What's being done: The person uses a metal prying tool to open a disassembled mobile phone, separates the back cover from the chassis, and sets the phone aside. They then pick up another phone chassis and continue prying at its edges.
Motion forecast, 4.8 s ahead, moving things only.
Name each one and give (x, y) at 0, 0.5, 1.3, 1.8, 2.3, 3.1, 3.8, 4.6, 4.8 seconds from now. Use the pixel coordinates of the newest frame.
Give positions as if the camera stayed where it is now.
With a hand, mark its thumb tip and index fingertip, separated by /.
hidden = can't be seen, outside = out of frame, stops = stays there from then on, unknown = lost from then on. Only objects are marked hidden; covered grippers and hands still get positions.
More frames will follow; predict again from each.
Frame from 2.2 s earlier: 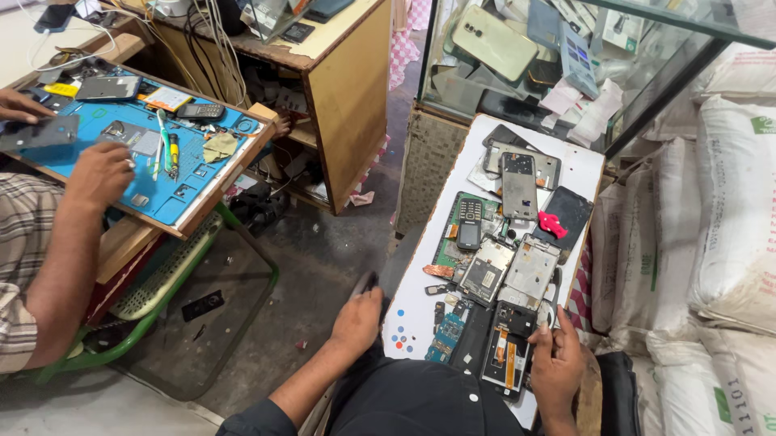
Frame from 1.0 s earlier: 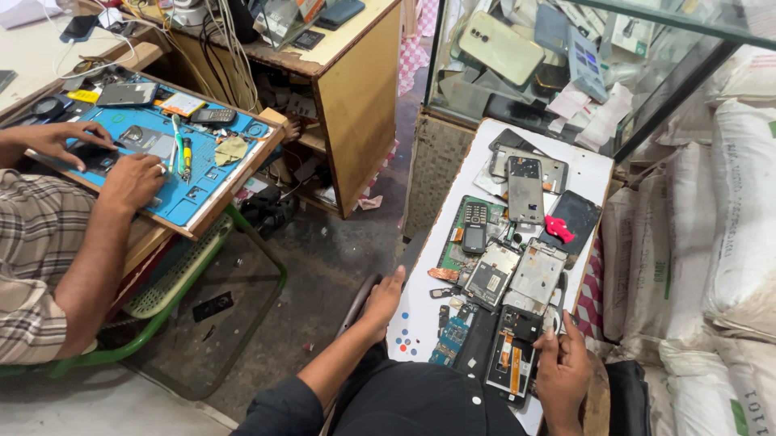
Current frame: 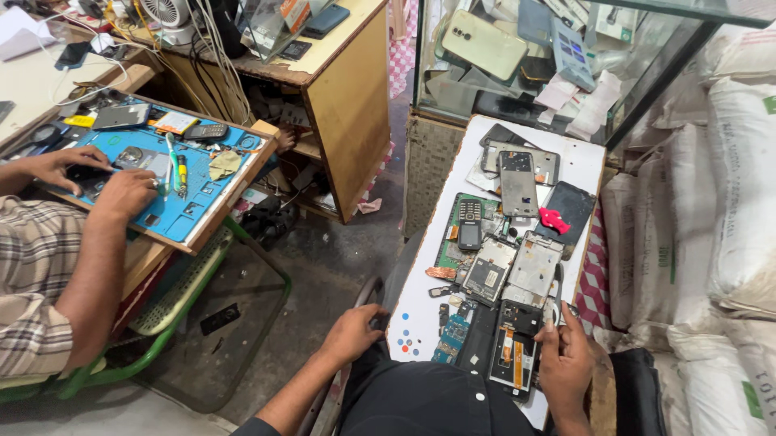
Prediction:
left hand: (377, 336)/(380, 315) (381, 323)/(385, 308) (386, 321)/(384, 316) (387, 323)/(382, 311) (386, 316)/(384, 309) (391, 315)/(385, 307) (387, 322)/(384, 316) stops

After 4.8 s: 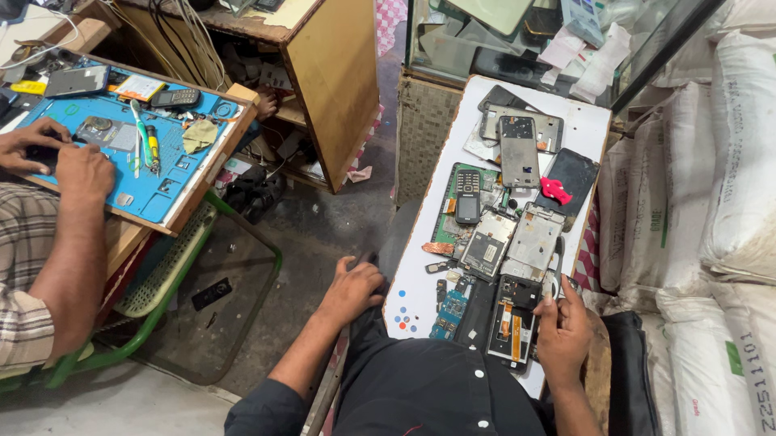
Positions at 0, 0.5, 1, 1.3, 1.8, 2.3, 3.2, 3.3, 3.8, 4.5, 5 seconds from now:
black phone chassis with orange flex cables: (514, 320) (514, 320) (514, 320) (514, 320) (503, 312) (490, 305) (503, 292) (501, 288) (503, 298) stops
slim gray and white hand tool: (558, 270) (550, 275) (579, 281) (570, 276) (564, 288) (586, 292) (535, 287) (514, 293) (535, 282) (528, 285) (521, 291)
left hand: (379, 302)/(379, 286) (431, 275)/(432, 260) (486, 307)/(496, 275) (510, 315)/(523, 272) (496, 304)/(502, 275) (474, 268)/(478, 258) (490, 258)/(528, 274) (485, 259)/(525, 275) (500, 275)/(525, 270) (500, 279)/(515, 250) (503, 284)/(514, 247)
right hand: (546, 302)/(560, 280) (539, 305)/(553, 285) (554, 303)/(579, 287) (550, 300)/(573, 283) (555, 299)/(565, 283) (566, 302)/(582, 291) (534, 306)/(536, 283) (516, 313)/(517, 295) (533, 303)/(537, 287) (526, 307)/(532, 286) (517, 308)/(517, 298)

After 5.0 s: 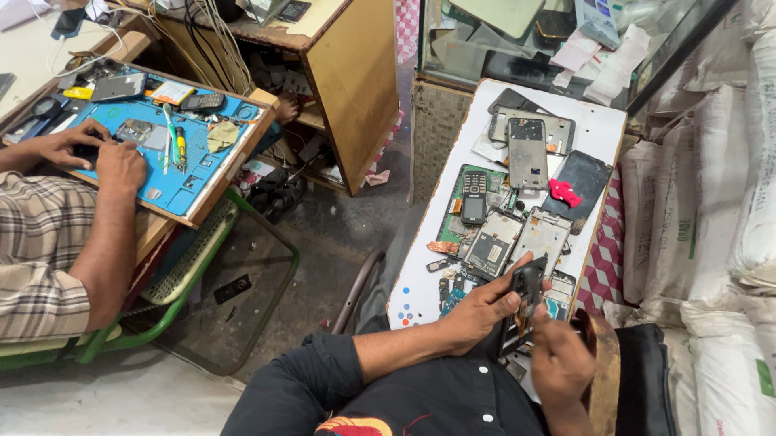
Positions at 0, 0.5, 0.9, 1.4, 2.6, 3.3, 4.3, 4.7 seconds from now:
black phone chassis with orange flex cables: (523, 305) (523, 305) (523, 306) (522, 307) (526, 313) (525, 312) (492, 269) (467, 261)
slim gray and white hand tool: (537, 303) (546, 301) (547, 299) (535, 307) (556, 290) (547, 294) (514, 309) (510, 314)
left hand: (517, 294)/(531, 258) (521, 303)/(530, 256) (518, 304)/(527, 257) (525, 309)/(534, 259) (528, 316)/(536, 261) (525, 306)/(530, 258) (476, 265)/(483, 222) (430, 239)/(486, 232)
right hand: (532, 320)/(533, 310) (546, 320)/(546, 303) (544, 320)/(541, 309) (537, 329)/(543, 310) (554, 316)/(560, 298) (547, 315)/(552, 299) (511, 326)/(512, 308) (513, 325)/(511, 316)

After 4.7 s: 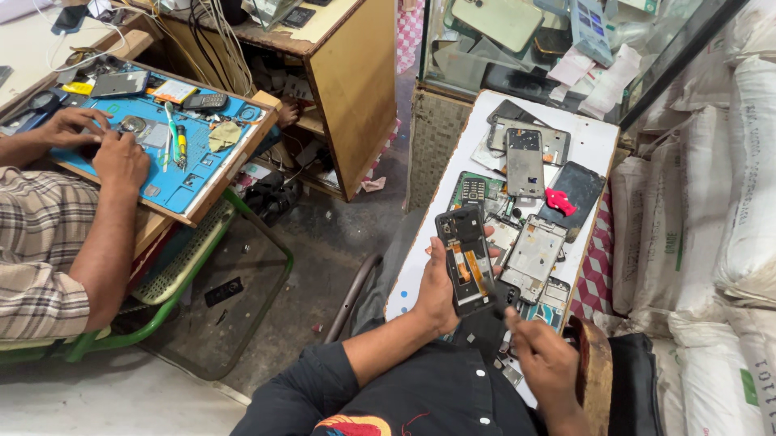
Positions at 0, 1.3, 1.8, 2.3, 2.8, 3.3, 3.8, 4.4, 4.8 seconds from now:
black phone chassis with orange flex cables: (467, 260) (477, 258) (482, 262) (481, 257) (485, 257) (478, 258) (466, 253) stops
slim gray and white hand tool: (507, 314) (494, 307) (521, 299) (514, 306) (491, 308) (489, 305) (512, 297) (508, 304) (515, 299)
left hand: (431, 238)/(485, 233) (430, 242)/(496, 238) (440, 248)/(501, 243) (445, 239)/(506, 247) (448, 241)/(508, 249) (442, 238)/(502, 247) (428, 236)/(490, 239) (425, 233)/(487, 234) (422, 232)/(486, 235)
right hand: (510, 325)/(508, 316) (506, 334)/(504, 305) (532, 323)/(533, 303) (519, 324)/(517, 313) (500, 327)/(502, 315) (505, 330)/(494, 303) (519, 321)/(512, 294) (514, 320)/(504, 300) (521, 321)/(513, 293)

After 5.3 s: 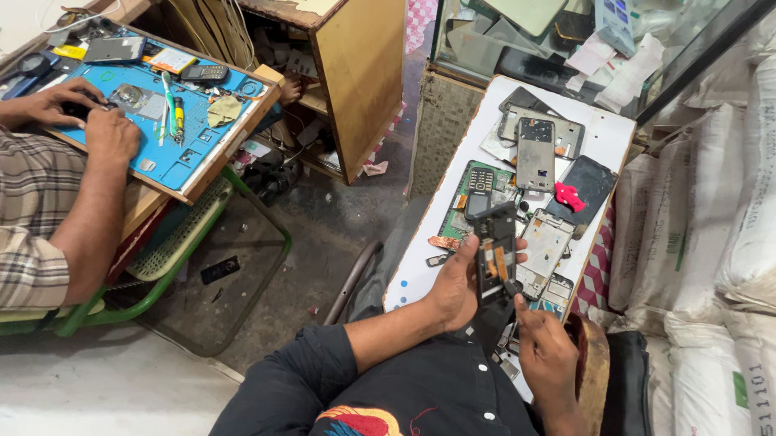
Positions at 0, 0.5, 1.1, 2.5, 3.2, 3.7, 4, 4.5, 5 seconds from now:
black phone chassis with orange flex cables: (495, 252) (510, 260) (514, 269) (504, 254) (510, 262) (496, 241) (518, 267) (491, 248) (488, 243)
slim gray and white hand tool: (515, 296) (518, 300) (518, 302) (501, 303) (505, 300) (495, 301) (508, 302) (493, 308) (496, 303)
left hand: (468, 235)/(512, 235) (495, 250)/(532, 256) (512, 277)/(529, 259) (472, 249)/(523, 248) (482, 256)/(530, 261) (466, 238)/(519, 242) (490, 260)/(540, 269) (466, 244)/(515, 238) (462, 236)/(508, 243)
right hand: (522, 321)/(518, 295) (525, 323)/(521, 300) (526, 325)/(521, 300) (508, 327)/(504, 302) (506, 324)/(506, 299) (502, 327)/(501, 303) (508, 326)/(509, 301) (501, 330)/(499, 306) (506, 326)/(500, 303)

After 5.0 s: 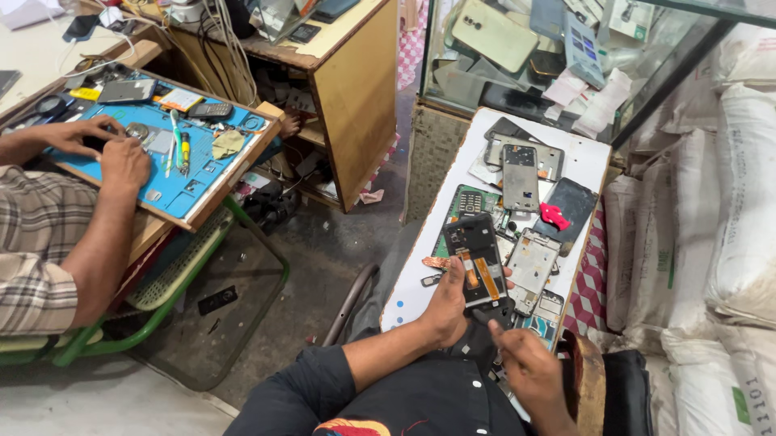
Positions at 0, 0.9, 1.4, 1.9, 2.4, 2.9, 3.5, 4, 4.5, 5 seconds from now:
black phone chassis with orange flex cables: (477, 263) (471, 270) (499, 291) (506, 286) (502, 287) (509, 280) (495, 277) (510, 259) (535, 255) (529, 272)
slim gray and white hand tool: (489, 322) (526, 312) (517, 325) (520, 326) (523, 325) (523, 331) (509, 333) (576, 322) (555, 324) (504, 339)
left hand: (452, 257)/(497, 263) (443, 265)/(495, 271) (479, 292)/(492, 313) (485, 282)/(512, 304) (478, 287)/(495, 305) (491, 278)/(520, 280) (475, 273)/(509, 267) (495, 263)/(522, 256) (516, 264)/(545, 265) (506, 272)/(537, 275)
right hand: (500, 346)/(492, 322) (528, 333)/(529, 316) (535, 352)/(524, 325) (542, 348)/(529, 330) (546, 353)/(528, 324) (541, 362)/(530, 334) (525, 354)/(520, 331) (569, 340)/(568, 340) (555, 345)/(560, 329) (518, 362)/(514, 338)

